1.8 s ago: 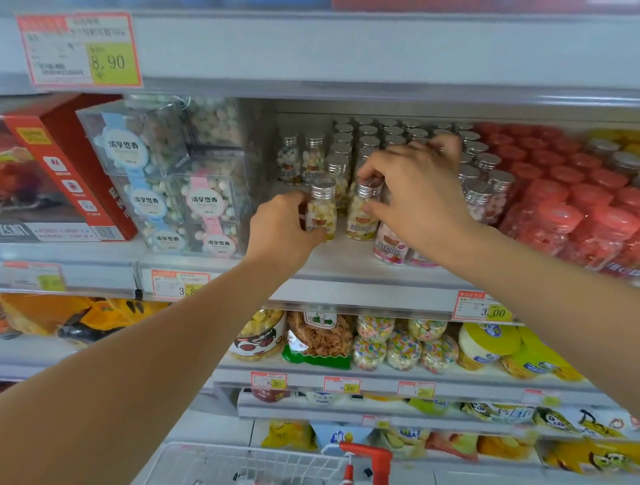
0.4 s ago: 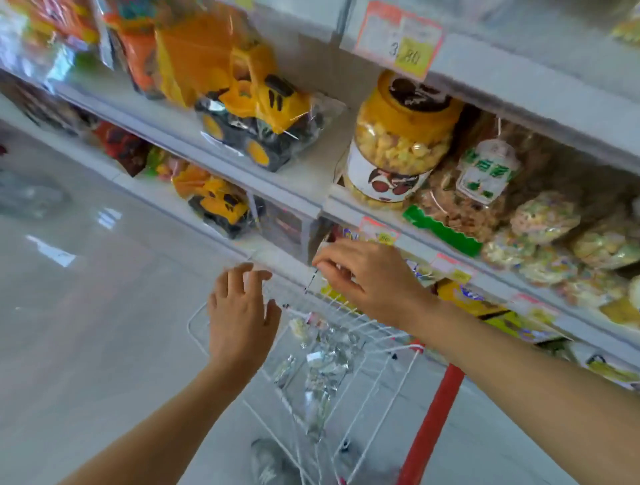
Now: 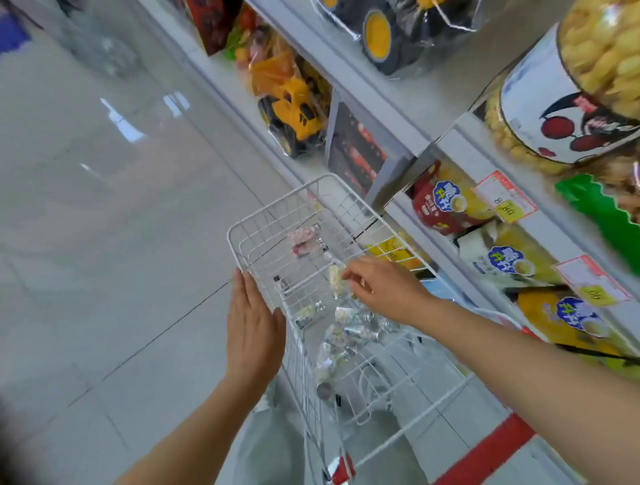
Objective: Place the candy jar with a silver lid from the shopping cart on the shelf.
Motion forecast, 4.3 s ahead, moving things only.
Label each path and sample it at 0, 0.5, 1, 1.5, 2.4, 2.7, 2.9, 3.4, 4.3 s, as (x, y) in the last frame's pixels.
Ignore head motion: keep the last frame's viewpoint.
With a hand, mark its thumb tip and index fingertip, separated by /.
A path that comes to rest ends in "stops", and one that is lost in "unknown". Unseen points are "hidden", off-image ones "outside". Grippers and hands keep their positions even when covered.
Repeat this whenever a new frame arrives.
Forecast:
silver-lidded jar of pastel candy: (310, 313) (310, 313) (310, 313) (307, 319) (294, 284) (290, 289) (289, 289) (287, 285) (340, 157)
silver-lidded jar of yellow candy: (337, 280) (337, 280) (337, 280) (337, 280) (337, 280) (335, 276) (333, 277) (323, 262) (389, 210)
left hand: (274, 302)/(241, 268) (277, 325)/(249, 290) (279, 327)/(250, 292) (277, 326)/(250, 290) (303, 293)/(282, 291) (298, 298)/(280, 293) (298, 298)/(280, 293) (294, 291)/(277, 284) (348, 194)/(343, 185)
right hand: (348, 277)/(344, 274) (363, 318)/(358, 306) (328, 318)/(307, 298) (317, 313)/(315, 304) (334, 287)/(324, 273) (324, 298)/(326, 282) (319, 295)/(324, 284) (329, 269)/(323, 252) (410, 152)/(410, 189)

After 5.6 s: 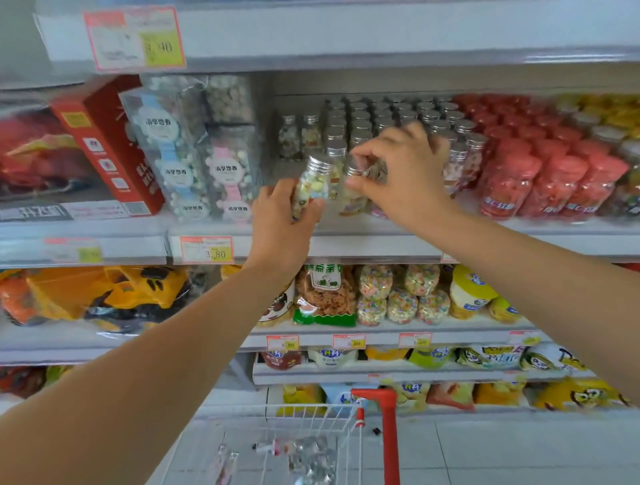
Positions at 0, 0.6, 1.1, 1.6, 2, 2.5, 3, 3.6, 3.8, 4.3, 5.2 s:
silver-lidded jar of pastel candy: (312, 187) (305, 179) (309, 182) (307, 152) (301, 134) (310, 145) stops
left hand: (321, 193)/(309, 200) (304, 182)/(290, 181) (319, 186)/(305, 181) (299, 190)/(291, 160) (300, 173)/(300, 148) (298, 174)/(309, 148) (311, 174)/(308, 157) (241, 382)/(254, 367) outside/(223, 475) outside outside
right hand: (340, 176)/(354, 164) (344, 175)/(357, 153) (306, 164)/(301, 141) (302, 137)/(309, 121) (293, 122)/(304, 102) (304, 133)/(310, 121) (313, 121)/(309, 119) (258, 340)/(261, 348) (259, 426)/(262, 432) (297, 484)/(291, 470) outside/(279, 478)

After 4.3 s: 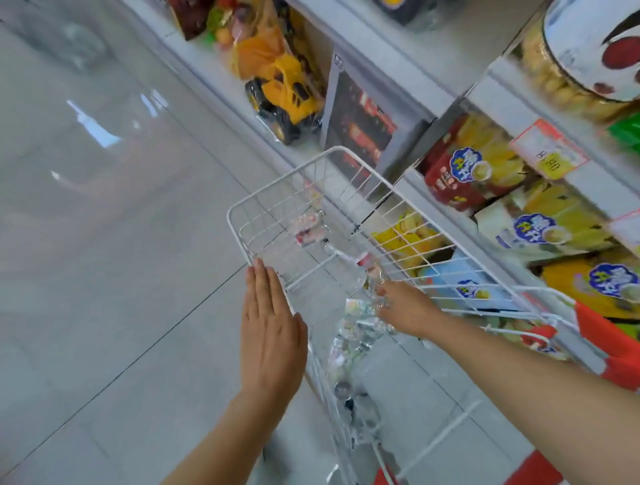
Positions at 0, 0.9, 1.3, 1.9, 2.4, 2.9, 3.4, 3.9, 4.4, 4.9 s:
silver-lidded jar of pastel candy: (360, 308) (345, 299) (338, 287) (326, 284) (323, 285) (375, 198) hidden hidden hidden hidden
silver-lidded jar of pastel candy: hidden hidden hidden hidden (371, 301) (425, 226) outside hidden hidden hidden
left hand: (292, 311)/(267, 272) (290, 320)/(270, 276) (356, 298)/(332, 276) (330, 298)/(312, 286) (332, 296)/(313, 286) (403, 207)/(380, 198) unknown
right hand: (377, 307)/(376, 291) (355, 291)/(361, 286) (345, 267)/(340, 271) (388, 326)/(379, 309) (361, 307)/(372, 298) (451, 207)/(451, 187) unknown

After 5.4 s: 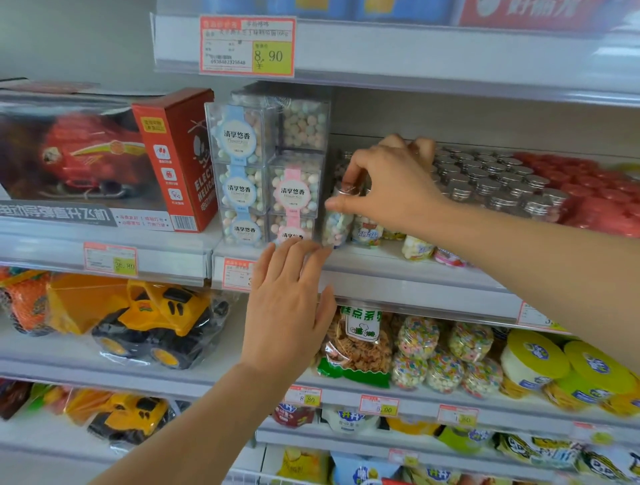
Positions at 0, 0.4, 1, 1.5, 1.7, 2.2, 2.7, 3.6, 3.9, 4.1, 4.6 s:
silver-lidded jar of pastel candy: (338, 219) (340, 217) (340, 215) (341, 200) (340, 201) (339, 200) (347, 191) (366, 185) hidden hidden hidden
silver-lidded jar of pastel candy: (368, 228) (368, 228) (368, 228) (368, 228) (368, 228) (368, 228) (368, 228) (368, 228) (368, 228) (368, 224) (355, 215)
left hand: (326, 283)/(324, 251) (319, 295)/(322, 250) (316, 296)/(322, 252) (315, 305)/(320, 255) (315, 303)/(320, 255) (319, 307)/(323, 253) (312, 311)/(321, 252) (315, 306)/(319, 246) stops
right hand: (318, 196)/(346, 179) (326, 186)/(338, 180) (338, 195)/(332, 175) (334, 182)/(337, 156) (342, 182)/(333, 173) (340, 186)/(331, 166) (348, 178)/(348, 164) (340, 163)/(345, 157) (329, 176)/(352, 172) (348, 198)/(350, 185) (346, 206)/(351, 174)

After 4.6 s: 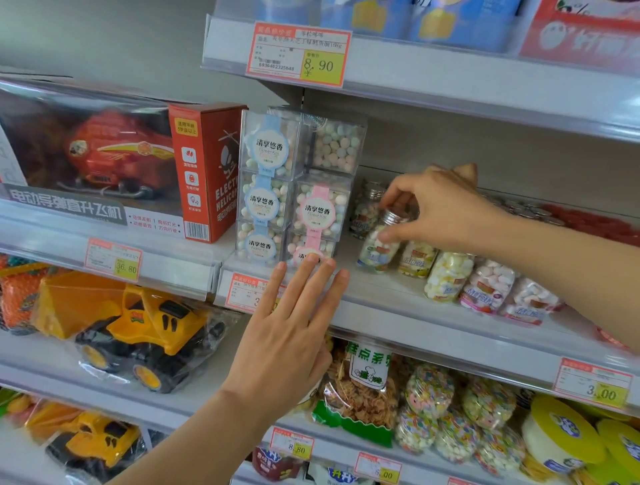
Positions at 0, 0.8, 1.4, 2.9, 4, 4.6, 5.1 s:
silver-lidded jar of pastel candy: (381, 243) (363, 222) (366, 211) stops
silver-lidded jar of pastel candy: hidden hidden hidden outside outside outside (315, 315)
silver-lidded jar of pastel candy: hidden hidden hidden hidden outside outside (374, 311)
left hand: (322, 337)/(336, 273) (320, 344)/(336, 273) (290, 376)/(298, 324) outside outside outside (350, 340)/(329, 316)
right hand: (370, 233)/(378, 202) (353, 205)/(370, 184) (337, 311)/(337, 302) outside outside outside/(241, 483) (393, 284)/(381, 255)

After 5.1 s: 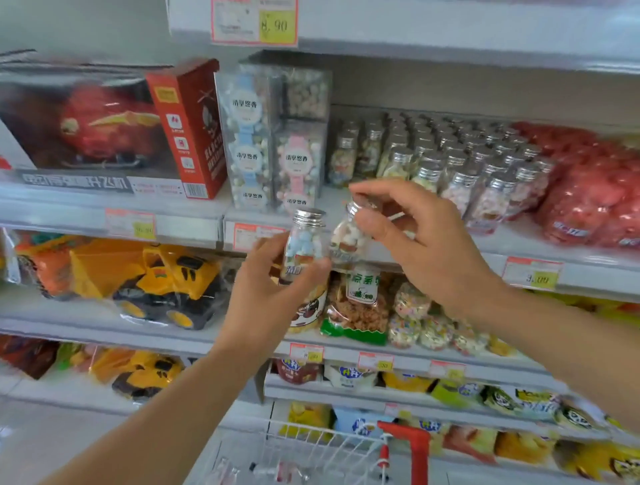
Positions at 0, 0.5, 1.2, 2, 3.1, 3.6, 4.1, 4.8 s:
silver-lidded jar of pastel candy: (304, 245) (336, 193) (340, 187) (341, 171) (326, 192) hidden hidden hidden
silver-lidded jar of pastel candy: (349, 236) (370, 168) (368, 177) (368, 177) (368, 177) hidden hidden hidden
left hand: (330, 258)/(315, 245) (359, 201)/(327, 172) (363, 191)/(331, 167) (326, 255)/(333, 213) (230, 383)/(239, 367) outside/(142, 475) outside outside
right hand: (358, 212)/(349, 190) (370, 142)/(369, 134) (363, 131)/(354, 123) (336, 160)/(335, 134) (268, 355)/(268, 362) (229, 479)/(228, 468) outside/(230, 462) outside/(226, 473)

